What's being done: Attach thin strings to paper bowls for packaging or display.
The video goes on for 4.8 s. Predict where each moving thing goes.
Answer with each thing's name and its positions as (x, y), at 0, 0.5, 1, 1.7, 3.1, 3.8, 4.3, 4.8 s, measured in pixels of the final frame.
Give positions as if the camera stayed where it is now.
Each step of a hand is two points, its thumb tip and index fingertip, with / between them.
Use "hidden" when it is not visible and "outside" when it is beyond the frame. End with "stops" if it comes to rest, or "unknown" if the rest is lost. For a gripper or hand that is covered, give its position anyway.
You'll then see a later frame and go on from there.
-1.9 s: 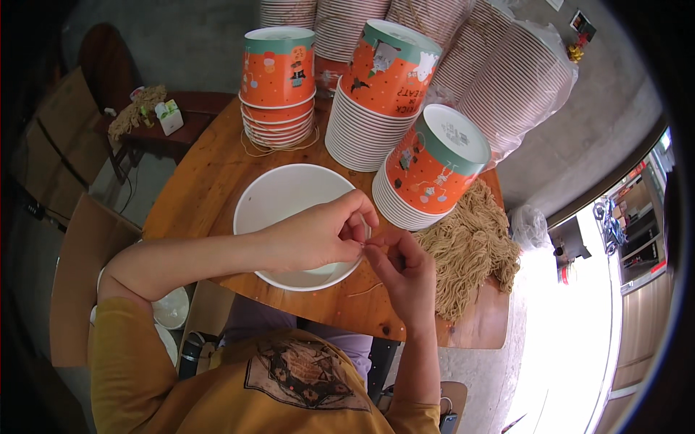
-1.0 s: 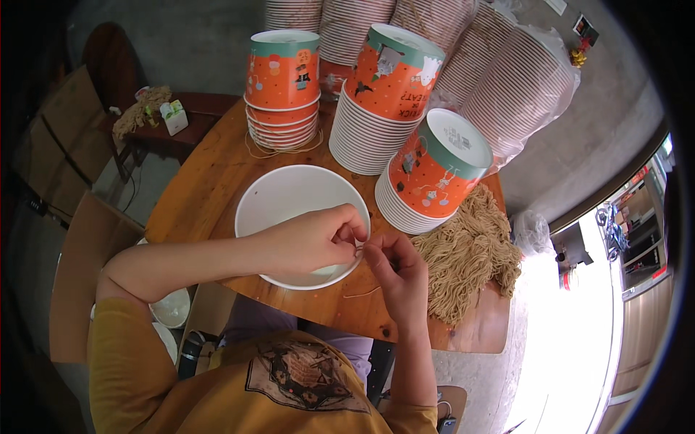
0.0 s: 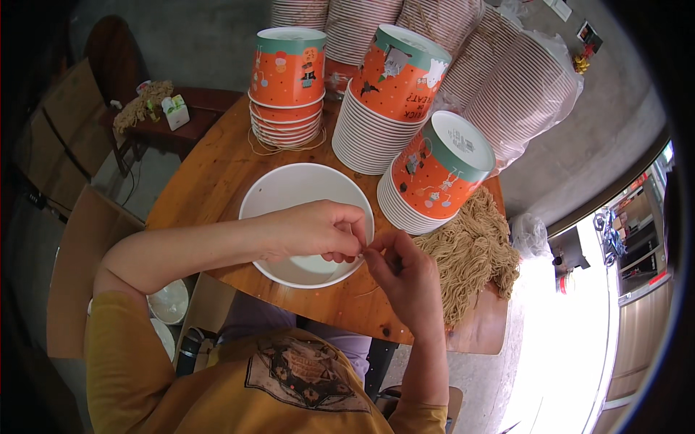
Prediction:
left hand: (357, 253)/(360, 251) (353, 254)/(356, 246) (355, 258)/(360, 251) (353, 254)/(354, 247) (357, 251)/(362, 240) (365, 246)/(366, 232) (369, 253)/(373, 238) (364, 255)/(364, 243)

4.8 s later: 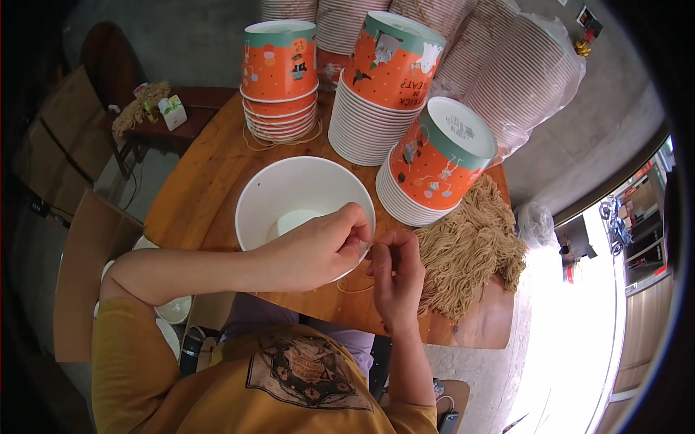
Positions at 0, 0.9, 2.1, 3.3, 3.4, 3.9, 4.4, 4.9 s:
orange paper bowl with teal base: (304, 217) (304, 217) (321, 202) (347, 210) (346, 211) (346, 211) (302, 240) (305, 211)
thin twine string: (368, 250) (370, 260) (362, 246) hidden hidden (324, 212) (345, 186) (365, 186)
left hand: (361, 251)/(360, 238) (357, 251)/(358, 251) (311, 268)/(322, 256) (310, 270)/(313, 261) (305, 273)/(317, 267) (303, 266)/(317, 250) (268, 186)/(281, 183) (322, 218)/(337, 179)
right hand: (377, 247)/(382, 242) (370, 263)/(383, 253) (386, 240)/(388, 237) (342, 208)/(350, 212) (340, 211)/(348, 213) (336, 197)/(348, 203) (423, 177)/(406, 177) (426, 196)/(410, 173)

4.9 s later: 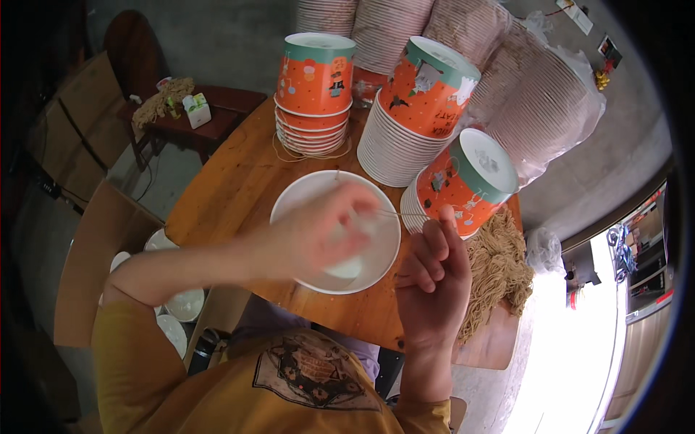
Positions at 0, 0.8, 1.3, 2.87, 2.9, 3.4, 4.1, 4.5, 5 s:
orange paper bowl with teal base: (336, 231) (336, 231) (336, 231) (350, 227) (349, 227) (342, 220) (337, 227) (332, 230) (339, 232)
thin twine string: (400, 215) (369, 300) (376, 298) (371, 276) (371, 274) (375, 257) (353, 193) (354, 193) (336, 214)
left hand: (356, 241)/(374, 205) (322, 317)/(332, 296) (334, 322)/(338, 298) (357, 265)/(355, 258) (359, 265)/(358, 258) (372, 274)/(376, 255) (376, 278)/(381, 269) (369, 267)/(378, 262) (400, 269)/(399, 272)
right hand: (454, 228)/(443, 206) (420, 271)/(425, 253) (351, 327)/(356, 316) (375, 285)/(389, 278) (377, 281)/(390, 273) (380, 269)/(377, 268) (384, 273)/(388, 263) (389, 277)/(394, 261) (397, 271)/(396, 258)

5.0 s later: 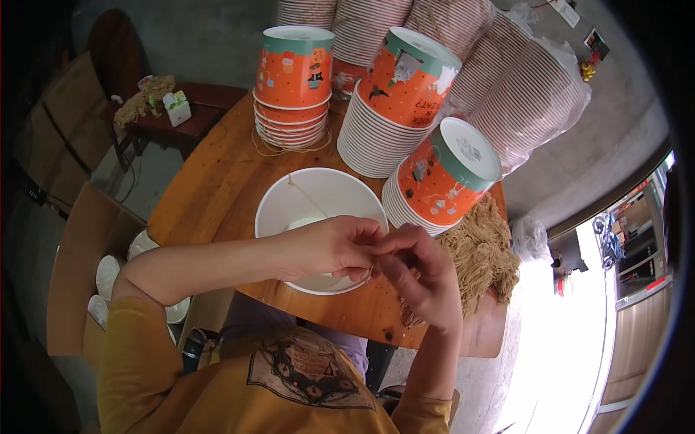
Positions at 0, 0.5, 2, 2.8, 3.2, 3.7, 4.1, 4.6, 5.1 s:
orange paper bowl with teal base: (321, 225) (323, 222) (329, 216) (328, 216) (328, 216) (329, 218) stops
thin twine string: (317, 206) (347, 212) (325, 201) (325, 200) (324, 201) (325, 204) (324, 204) (334, 206) (347, 228)
left hand: (384, 260)/(383, 263) (382, 262)/(378, 271) (359, 263)/(363, 250) (368, 262)/(379, 237) (370, 264)/(381, 232) (364, 265)/(376, 242) (363, 262)/(373, 239) (359, 262)/(368, 241) (320, 285)/(329, 275)
right hand: (380, 262)/(379, 249) (393, 256)/(396, 247) (372, 266)/(380, 262) (377, 261)/(385, 257) (378, 265)/(388, 257) (379, 263)/(387, 261) (380, 269)/(387, 264) (376, 276)/(385, 271) (364, 255)/(366, 248)

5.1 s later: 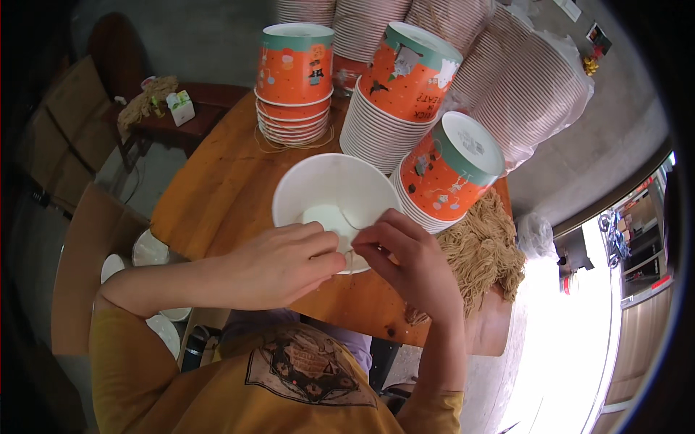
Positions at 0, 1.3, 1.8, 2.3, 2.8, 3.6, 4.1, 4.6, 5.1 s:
orange paper bowl with teal base: (337, 212) (366, 234) (348, 237) (327, 207) (255, 17) (299, 62) stops
thin twine string: (350, 222) hidden (372, 205) (333, 229) hidden hidden hidden hidden hidden
orange paper bowl with teal base: (452, 167) (452, 167) (452, 167) (452, 167) (452, 167) (452, 167) (462, 164) (520, 120) (517, 157)
orange paper bowl with teal base: hidden hidden hidden hidden hidden hidden hidden (447, 131) (443, 99)
left hand: (322, 281)/(331, 271) (328, 292)/(333, 276) (323, 303)/(324, 287) (292, 226)/(297, 220) (108, 100)/(115, 87) (240, 162)/(247, 161) (371, 221)/(381, 213) (426, 168)/(434, 156) (421, 161)/(439, 166)
right hand: (367, 250)/(369, 243) (351, 241)/(357, 242) (345, 249)/(348, 250) (344, 274)/(337, 250) (331, 43)/(326, 53) (417, 142)/(421, 131) (487, 163)/(495, 154) (540, 160)/(552, 154) (532, 248)/(542, 252)

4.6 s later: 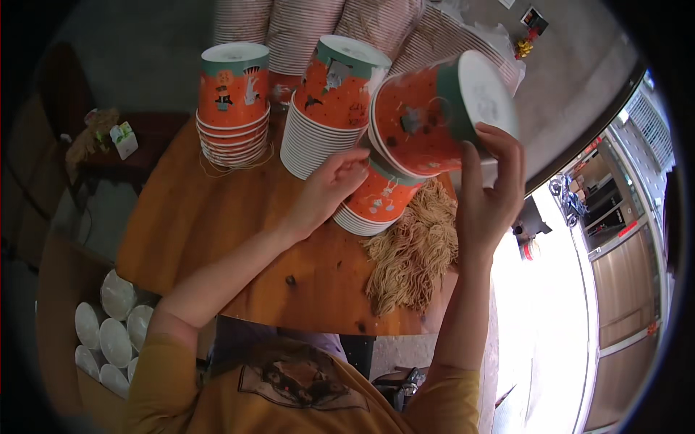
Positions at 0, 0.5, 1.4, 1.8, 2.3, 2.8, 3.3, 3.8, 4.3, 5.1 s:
orange paper bowl with teal base: (443, 115) (439, 153) (272, 172) (302, 185) stops
orange paper bowl with teal base: (375, 136) (366, 110) (141, 185) (219, 226) (221, 242) (213, 237) (213, 237) (216, 237) (221, 255) (222, 249)
thin twine string: hidden hidden hidden hidden (399, 256) (339, 286) (307, 300) (294, 301) (278, 307) (350, 304)
left hand: (361, 172)/(367, 159) (350, 173)/(368, 173) (70, 205)/(73, 187) (206, 288)/(210, 277) (221, 303)/(224, 287) (276, 312)/(275, 294) (272, 318)/(275, 314) (165, 267)/(178, 250) (216, 320)/(231, 306) (258, 312)/(268, 294)
right hand: (467, 147)/(477, 140) (471, 227)/(482, 228) (293, 219)/(289, 219) (411, 258)/(417, 259) (343, 284)/(344, 286) (289, 286)/(285, 294) (295, 301)/(300, 281) (304, 297)/(303, 299) (287, 304)/(288, 306) (281, 303)/(281, 301)

